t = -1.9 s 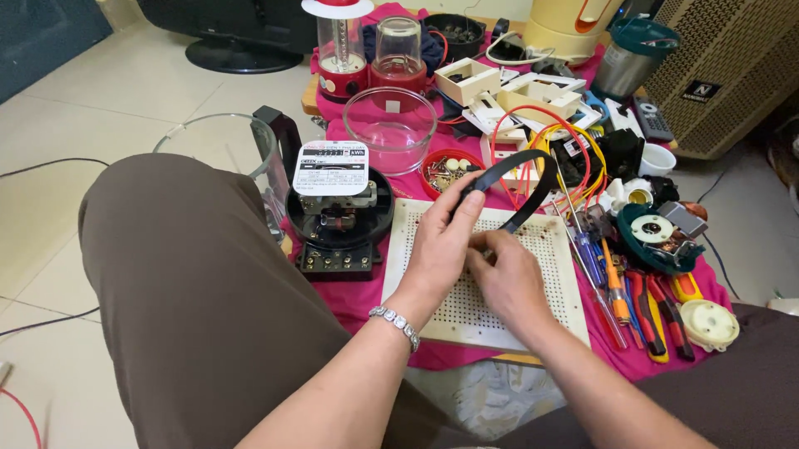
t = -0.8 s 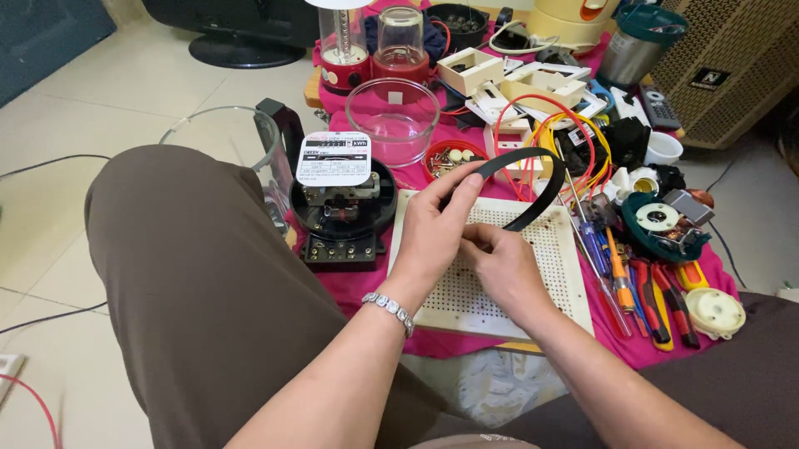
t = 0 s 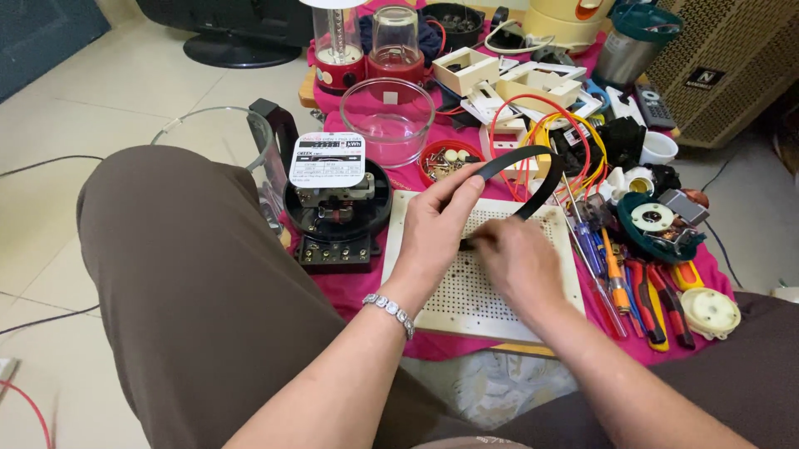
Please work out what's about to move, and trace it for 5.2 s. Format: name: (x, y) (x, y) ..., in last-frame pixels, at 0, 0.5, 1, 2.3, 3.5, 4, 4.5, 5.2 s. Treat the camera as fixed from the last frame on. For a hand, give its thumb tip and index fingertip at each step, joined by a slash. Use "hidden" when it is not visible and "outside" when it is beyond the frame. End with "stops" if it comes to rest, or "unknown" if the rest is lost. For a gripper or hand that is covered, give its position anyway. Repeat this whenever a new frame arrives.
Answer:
black plastic ring: (502, 197) (517, 202) (496, 186) (517, 203) (490, 186) (492, 181) (496, 180) (489, 204)
left hand: (477, 186)/(483, 168) (530, 186)/(531, 154) (487, 169)/(496, 137) (491, 179)/(500, 165) (458, 171)/(465, 162) (457, 171)/(464, 163) (459, 171)/(466, 162) (412, 183)/(430, 173)
right hand: (481, 236)/(476, 238) (474, 257)/(480, 254) (473, 246)/(484, 260) (489, 222)/(496, 227) (514, 211)/(508, 211) (470, 241)/(467, 234) (449, 229)/(441, 234) (437, 244)/(436, 239)

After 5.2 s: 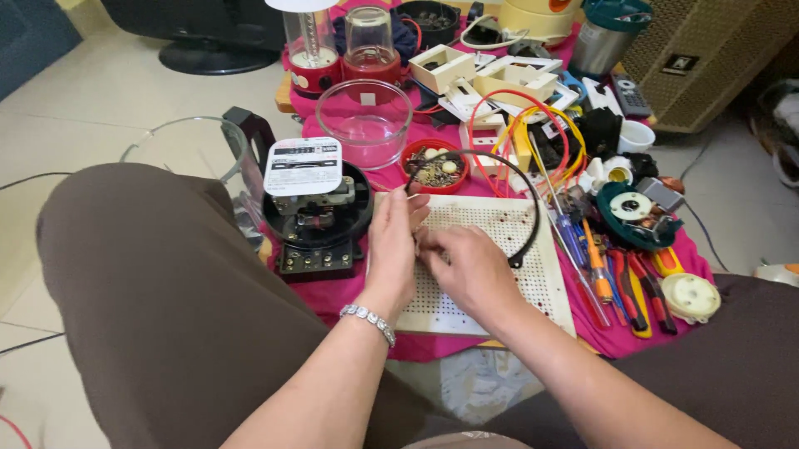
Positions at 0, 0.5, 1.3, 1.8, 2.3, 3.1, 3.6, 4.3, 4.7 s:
black plastic ring: (473, 210) (466, 228) (468, 236) (459, 215) (470, 234) (455, 233) (461, 231) (470, 256) (460, 223)
small grayish cleaning wad: hidden (487, 164) (500, 186) (507, 197) (489, 170) (478, 182) (484, 187) (459, 190) (500, 206)
left hand: (396, 192)/(414, 181) (422, 182)/(431, 183) (442, 182)/(447, 183) (437, 175)/(439, 165) (419, 147)/(437, 160) (427, 184)/(444, 208) (429, 190)/(446, 214) (438, 192)/(455, 217) (430, 182)/(445, 197)
right hand: (423, 252)/(423, 247) (486, 175)/(486, 158) (473, 176)/(472, 167) (498, 196)/(510, 210) (491, 177)/(492, 176) (478, 191)/(477, 180) (485, 192)/(484, 175) (462, 190)/(460, 182) (499, 210)/(501, 212)

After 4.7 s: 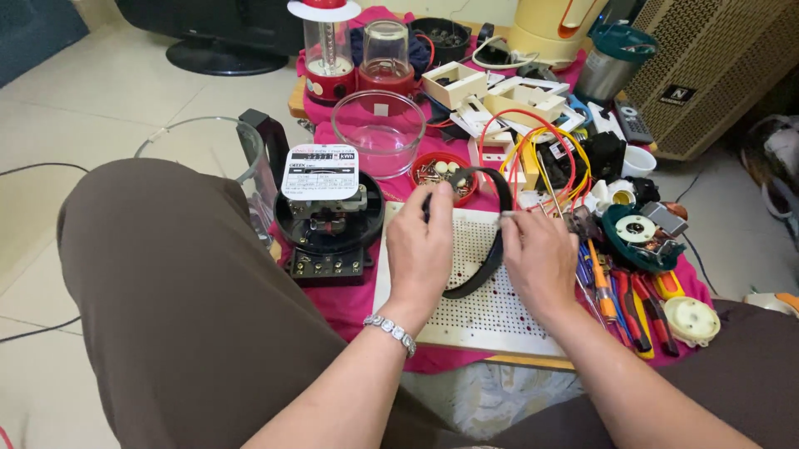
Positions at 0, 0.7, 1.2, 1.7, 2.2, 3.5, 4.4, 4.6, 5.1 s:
black plastic ring: (467, 232) (465, 246) (478, 229) (485, 239) (486, 230) (491, 238) stops
small grayish cleaning wad: (506, 217) (491, 189) (565, 184) (534, 188) (556, 185) (555, 171) (530, 185) (531, 183) (525, 179)
left hand: (444, 189)/(457, 205) (447, 191)/(459, 226) (437, 195)/(460, 188) (458, 191)/(462, 205) (464, 198)/(466, 202) (471, 199)/(476, 204) stops
right hand: (505, 221)/(505, 223) (493, 194)/(489, 170) (564, 192)/(577, 178) (540, 197)/(540, 181) (562, 176)/(566, 164) (576, 172)/(561, 164) (537, 188)/(527, 175) (535, 186)/(528, 173) (531, 186)/(529, 168)

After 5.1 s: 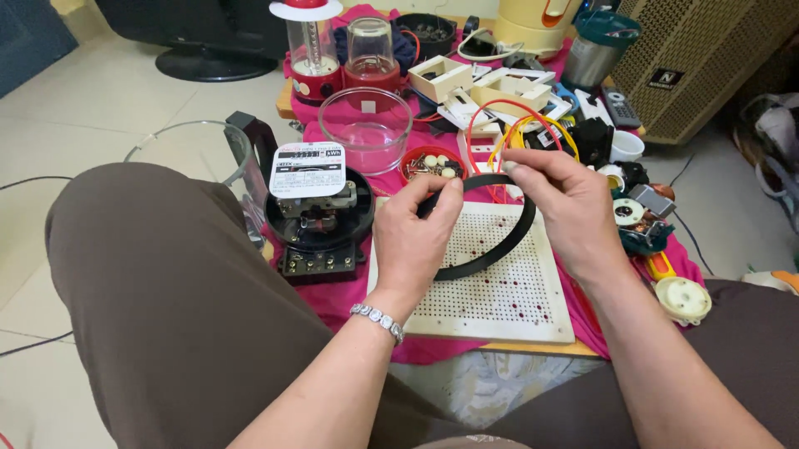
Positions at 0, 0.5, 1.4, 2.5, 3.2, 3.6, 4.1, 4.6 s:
black plastic ring: (474, 227) (493, 218) (464, 234) (479, 206) (474, 214) (469, 224) (474, 212) (437, 197)
small grayish cleaning wad: (509, 167) (534, 159) (479, 183) (519, 157) (531, 181) (501, 181) (542, 187) (547, 202)
left hand: (456, 187)/(460, 191) (448, 190)/(466, 198) (427, 165)/(436, 212) (437, 170)/(444, 196) (435, 183)/(438, 219) (436, 191)/(436, 226) (414, 191)/(424, 224) (380, 178)/(395, 220)
right hand: (515, 174)/(512, 156) (537, 163)/(536, 145) (484, 185)/(485, 176) (521, 158)/(513, 148) (537, 182)/(521, 183) (517, 175)/(495, 165) (548, 188)/(545, 181) (544, 210)/(543, 195)

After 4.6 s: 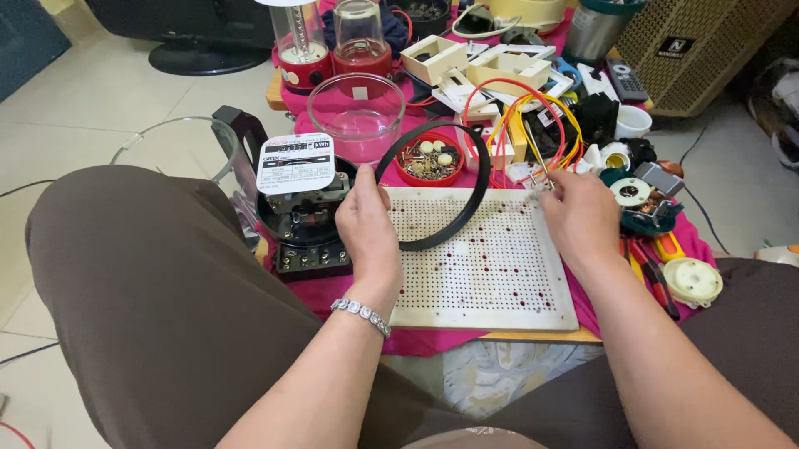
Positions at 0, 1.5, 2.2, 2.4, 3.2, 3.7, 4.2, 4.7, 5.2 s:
black plastic ring: (431, 186) (450, 219) (443, 235) (442, 236) (455, 214) (457, 209) (461, 212) (469, 213) (470, 224)
small grayish cleaning wad: (549, 186) (488, 158) (481, 178) (480, 182) (483, 161) (491, 170) (481, 152) (510, 154) (497, 172)
left hand: (371, 169)/(389, 212) (404, 167)/(416, 204) (433, 160)/(423, 192) (423, 160)/(415, 195) (428, 161)/(427, 190) (444, 170)/(437, 196) (424, 160)/(436, 192) (422, 160)/(431, 191) (430, 160)/(427, 191)
right hand: (546, 195)/(545, 179) (499, 153)/(491, 153) (479, 172)/(472, 161) (485, 180)/(477, 166) (485, 163)/(490, 150) (499, 167)/(492, 160) (483, 153)/(496, 137) (516, 154)/(506, 137) (503, 171)/(497, 160)

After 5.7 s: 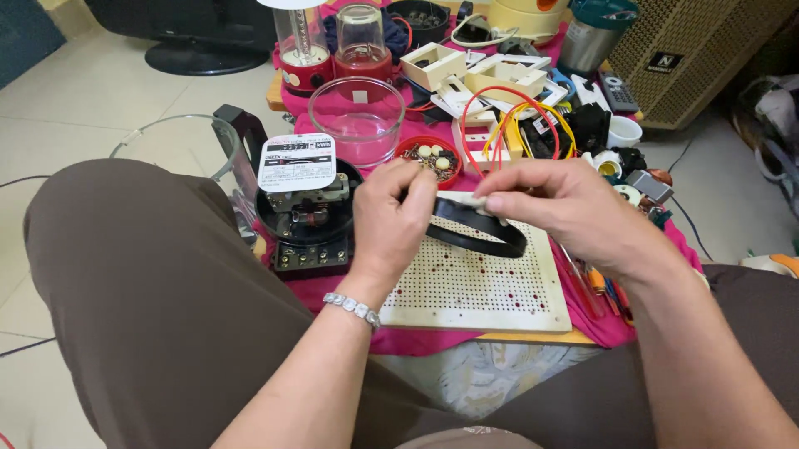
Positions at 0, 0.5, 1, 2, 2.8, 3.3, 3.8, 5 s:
black plastic ring: (467, 226) (468, 228) (453, 200) (447, 199) (452, 202) (452, 198) (451, 195) (459, 199)
small grayish cleaning wad: (476, 203) (475, 207) (495, 175) (462, 163) (460, 178) (464, 167) (488, 153) (481, 139)
left hand: (426, 178)/(419, 200) (435, 183)/(423, 206) (411, 155)/(409, 193) (416, 162)/(418, 197) (420, 166)/(420, 199) (417, 160)/(420, 198) (408, 161)/(412, 201) (404, 164)/(414, 199)
right hand: (492, 204)/(479, 201) (489, 206)/(473, 206) (506, 177)/(496, 176) (477, 167)/(470, 159) (471, 185)/(473, 174) (472, 171)/(463, 148) (499, 165)/(494, 135) (496, 148)/(486, 128)

